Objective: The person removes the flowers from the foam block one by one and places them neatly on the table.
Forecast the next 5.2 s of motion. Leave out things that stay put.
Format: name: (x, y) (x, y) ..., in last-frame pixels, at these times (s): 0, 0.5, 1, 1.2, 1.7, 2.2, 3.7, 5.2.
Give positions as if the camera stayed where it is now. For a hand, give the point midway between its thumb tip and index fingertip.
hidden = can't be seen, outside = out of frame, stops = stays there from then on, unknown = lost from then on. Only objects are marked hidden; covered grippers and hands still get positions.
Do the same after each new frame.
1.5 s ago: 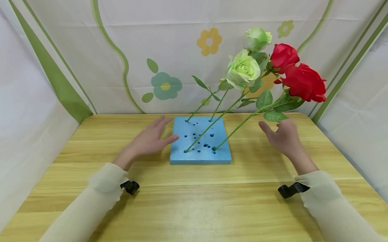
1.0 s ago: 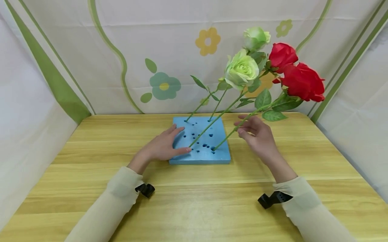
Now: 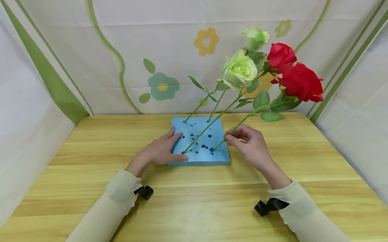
large red rose: (267, 108) (268, 108) (268, 107) (268, 108) (268, 108) (270, 109) (271, 111) (249, 137)
right hand: (227, 138) (231, 133) (234, 130) (235, 129) (236, 129) (238, 128) (260, 119) (251, 137)

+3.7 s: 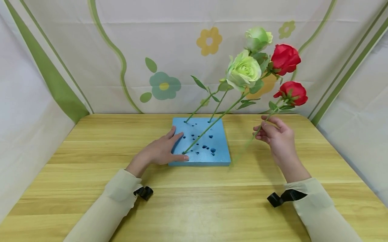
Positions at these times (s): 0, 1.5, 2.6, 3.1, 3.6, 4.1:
large red rose: (274, 112) (251, 138) stops
right hand: (262, 120) (252, 138) (255, 136) (252, 131) (227, 128) (208, 128)

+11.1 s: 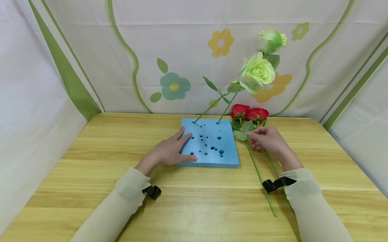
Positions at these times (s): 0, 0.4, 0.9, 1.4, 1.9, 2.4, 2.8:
right hand: (249, 135) (245, 133) (236, 129) (231, 122) (228, 117) (238, 100) (235, 93)

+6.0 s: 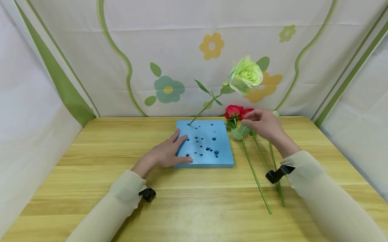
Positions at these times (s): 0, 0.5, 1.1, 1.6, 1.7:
right hand: (243, 120) (217, 110) (199, 109) (203, 105) (207, 102)

